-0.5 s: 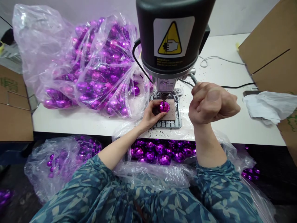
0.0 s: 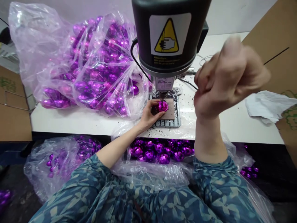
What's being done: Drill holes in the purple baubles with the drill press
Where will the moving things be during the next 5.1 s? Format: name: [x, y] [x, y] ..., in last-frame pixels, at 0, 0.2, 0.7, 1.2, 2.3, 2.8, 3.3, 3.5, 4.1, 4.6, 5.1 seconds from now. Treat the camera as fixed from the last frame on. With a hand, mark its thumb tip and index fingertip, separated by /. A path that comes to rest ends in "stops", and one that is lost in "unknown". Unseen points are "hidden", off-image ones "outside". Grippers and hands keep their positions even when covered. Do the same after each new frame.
purple faceted bauble: [163, 107] [158, 120] hidden hidden hidden hidden hidden hidden hidden hidden hidden
purple faceted bauble: [135, 90] [135, 90] [135, 90] [136, 83] [160, 103] [164, 106] [164, 106] [164, 106] [164, 105] [178, 159] [185, 172]
drill press feed lever: [193, 72] [192, 72] [191, 70] [193, 67] [198, 69] [200, 68] [197, 70] [195, 73] [195, 71] [194, 74] [194, 63]
left hand: [165, 111]/[158, 104] [161, 127]/[156, 120] [150, 138]/[156, 138] [140, 86]/[140, 83] [161, 109]/[159, 97] [165, 112]/[163, 100] [167, 111]/[161, 101] [167, 111]/[161, 101] [167, 110]/[160, 101] [178, 171]/[183, 157] [179, 170]/[194, 173]

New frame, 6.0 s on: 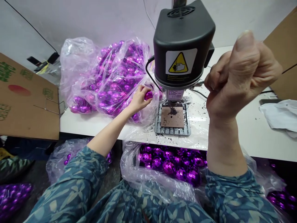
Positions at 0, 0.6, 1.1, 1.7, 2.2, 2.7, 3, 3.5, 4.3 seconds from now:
purple faceted bauble: [148, 95] [163, 109] [170, 112] [172, 115] [172, 115] [172, 115] [171, 115] hidden hidden
drill press feed lever: [202, 82] [204, 85] [204, 86] [203, 86] [200, 89] [199, 91] [201, 88] [201, 90] [202, 82]
left hand: [152, 98]/[151, 92] [163, 108]/[164, 106] [171, 115]/[169, 107] [174, 121]/[171, 109] [174, 121]/[171, 109] [173, 121]/[171, 109] [173, 120]/[168, 110] [184, 168]/[195, 165] [154, 90]/[157, 82]
right hand: [249, 36]/[214, 80] [257, 39]/[221, 83] unknown

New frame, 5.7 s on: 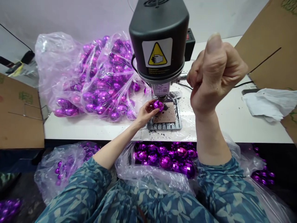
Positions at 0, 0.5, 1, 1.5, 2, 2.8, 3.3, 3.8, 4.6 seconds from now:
purple faceted bauble: [158, 107] [162, 109] [164, 110] [163, 110] [164, 110] hidden hidden hidden hidden
drill press feed lever: [185, 77] [185, 77] [185, 77] [184, 80] [185, 83] [184, 84] [181, 75] [184, 71] [185, 76]
left hand: [159, 110]/[157, 100] [164, 116]/[162, 104] [166, 116]/[161, 105] [166, 115]/[161, 105] [166, 115]/[161, 105] [178, 173]/[186, 165] [143, 108]/[146, 106] unknown
right hand: [215, 36]/[200, 79] [212, 42]/[202, 81] [212, 52]/[202, 89] [198, 83]/[201, 104] [192, 98]/[195, 110] [229, 52]/[199, 67] [210, 30]/[198, 75] [212, 29]/[201, 78] [216, 36]/[201, 81]

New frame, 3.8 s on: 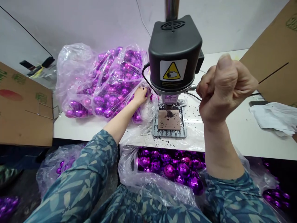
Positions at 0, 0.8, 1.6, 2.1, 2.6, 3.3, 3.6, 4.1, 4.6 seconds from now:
purple faceted bauble: hidden [164, 115] [169, 117] [169, 117] [169, 118] [182, 172] hidden hidden hidden
drill press feed lever: [194, 87] [195, 91] [196, 92] [193, 93] [193, 95] [193, 98] [193, 97] [193, 89] [192, 89]
right hand: [223, 56]/[210, 93] [227, 63]/[210, 96] [233, 71]/[213, 100] [209, 96]/[208, 115] [197, 112]/[202, 122] [242, 69]/[209, 89] [233, 73]/[206, 84] [224, 57]/[207, 95] [223, 57]/[208, 95]

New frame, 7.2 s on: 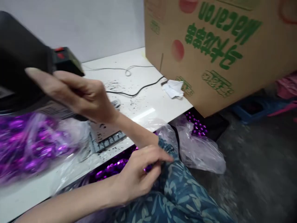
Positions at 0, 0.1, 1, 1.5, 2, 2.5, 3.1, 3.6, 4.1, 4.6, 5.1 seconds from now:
purple faceted bauble: hidden hidden hidden hidden [65, 108] [69, 123] [94, 120] [99, 120] [98, 120] [102, 121] [103, 121]
drill press feed lever: hidden hidden [46, 88] [47, 87] [48, 88] [50, 91] [41, 93] [40, 94] [35, 94] [32, 92] [48, 93]
left hand: [166, 164]/[175, 162] [145, 170]/[151, 174] unknown

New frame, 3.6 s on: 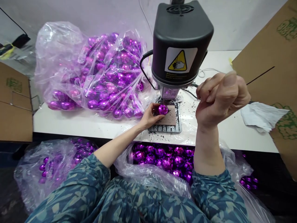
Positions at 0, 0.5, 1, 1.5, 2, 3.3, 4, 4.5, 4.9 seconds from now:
purple faceted bauble: hidden hidden hidden hidden hidden hidden hidden [147, 90] [158, 106]
left hand: [165, 116]/[160, 106] [164, 115]/[159, 106] [168, 119]/[164, 108] [168, 118]/[164, 108] [168, 118]/[164, 108] [169, 178]/[178, 159] [150, 85]/[150, 80] [150, 91]/[148, 84] [159, 105]/[157, 101]
right hand: [233, 72]/[216, 102] [248, 63]/[216, 98] [260, 45]/[213, 83] [229, 74]/[214, 105] [214, 95]/[207, 111] [230, 35]/[207, 51] [239, 39]/[216, 87] [249, 42]/[215, 86] [243, 47]/[214, 86]

